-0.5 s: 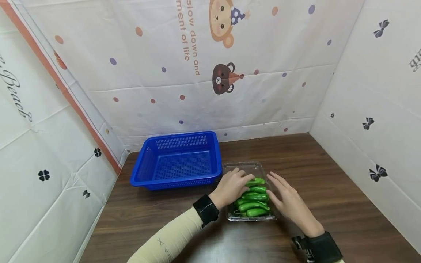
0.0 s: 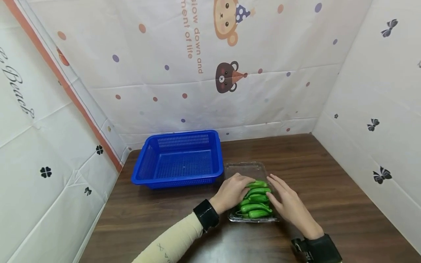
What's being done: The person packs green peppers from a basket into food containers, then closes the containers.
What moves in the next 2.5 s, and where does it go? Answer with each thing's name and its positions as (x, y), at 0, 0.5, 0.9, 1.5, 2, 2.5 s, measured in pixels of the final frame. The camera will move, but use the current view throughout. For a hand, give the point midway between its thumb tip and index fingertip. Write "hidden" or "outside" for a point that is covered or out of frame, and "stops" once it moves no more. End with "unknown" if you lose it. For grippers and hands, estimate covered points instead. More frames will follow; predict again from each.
light green pepper: (253, 184) (252, 186) (245, 188) stops
left hand: (255, 187) (256, 188) (239, 179) (226, 178) (228, 180) (230, 185)
right hand: (270, 188) (268, 189) (272, 182) (267, 173) (265, 174) (269, 170)

